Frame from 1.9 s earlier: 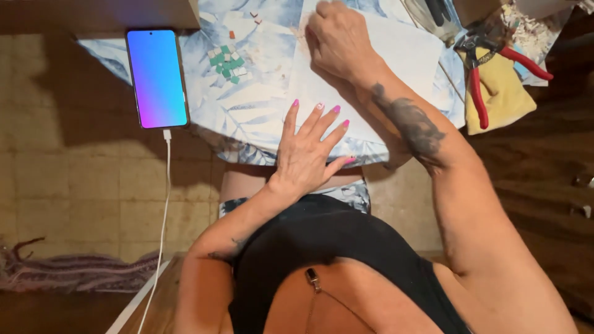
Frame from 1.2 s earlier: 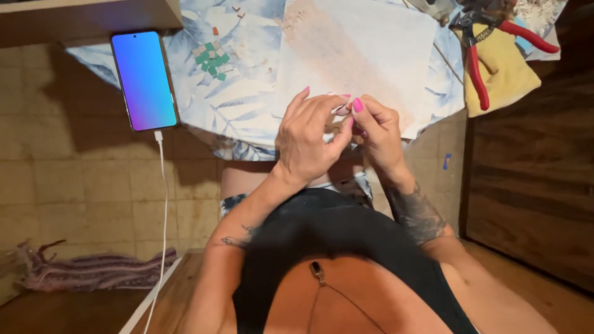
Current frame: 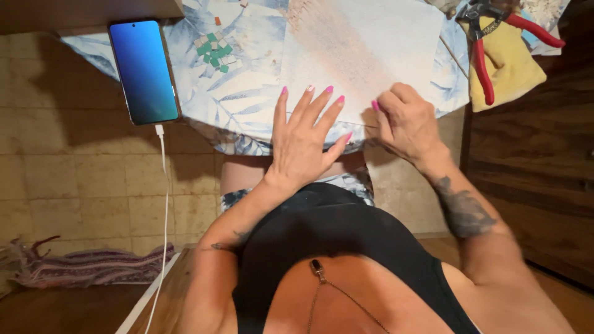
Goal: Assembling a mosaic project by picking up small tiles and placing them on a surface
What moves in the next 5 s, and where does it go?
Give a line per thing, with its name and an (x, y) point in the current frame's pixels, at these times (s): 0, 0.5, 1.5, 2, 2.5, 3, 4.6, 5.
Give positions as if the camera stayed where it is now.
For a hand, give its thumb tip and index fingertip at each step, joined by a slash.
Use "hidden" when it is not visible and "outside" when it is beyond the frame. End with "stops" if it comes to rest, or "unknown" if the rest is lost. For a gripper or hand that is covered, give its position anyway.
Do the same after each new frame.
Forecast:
left hand: (350, 133)/(343, 101) (347, 144)/(336, 107) (349, 144)/(337, 106) (350, 110)/(346, 94) (347, 116)/(348, 103) (344, 119)/(348, 105) (353, 155)/(339, 108) (351, 154)/(341, 106)
right hand: (374, 108)/(384, 110) (300, 11)/(309, 13) (380, 123)/(389, 124) (357, 97)/(346, 113) (352, 107)/(351, 132) (351, 105)/(351, 123) unknown

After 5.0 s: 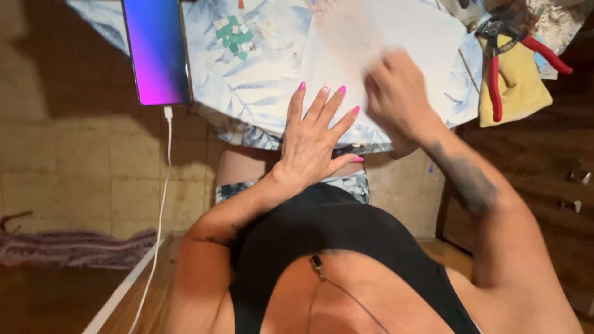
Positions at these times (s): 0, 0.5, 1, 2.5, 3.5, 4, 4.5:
left hand: (362, 161)/(357, 112) (368, 159)/(358, 112) (380, 126)/(389, 105) (382, 126)/(387, 92) (382, 114)/(392, 99) (387, 144)/(388, 105) (380, 143)/(378, 104)
right hand: (365, 79)/(374, 80) (402, 131)/(406, 129) (390, 107)/(381, 124) (397, 105)/(390, 119) (388, 111)/(375, 123) (391, 105)/(379, 119) (390, 108)/(375, 125)

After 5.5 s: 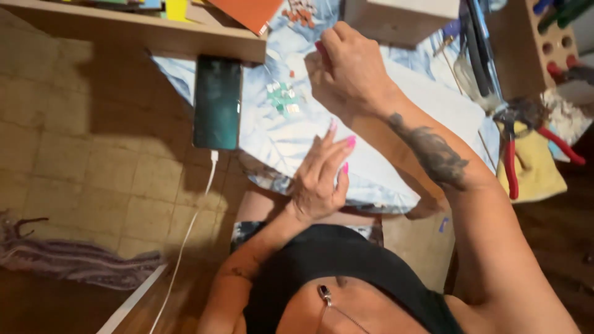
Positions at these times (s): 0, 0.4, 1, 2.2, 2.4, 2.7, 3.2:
small orange mosaic tile: hidden hidden (310, 55) (455, 166) (463, 172) (436, 176) hidden
left hand: (341, 163)/(352, 144) (339, 153)/(351, 138) (336, 152)/(353, 137) (435, 166)/(445, 155) (433, 169)/(443, 158) (422, 175)/(431, 162) (398, 213)/(395, 179)
right hand: (321, 53)/(330, 49) (302, 20)/(308, 15) (317, 64)/(325, 56) (435, 154)/(424, 160) (436, 154)/(422, 172) (417, 161)/(410, 171) (414, 177)/(420, 182)

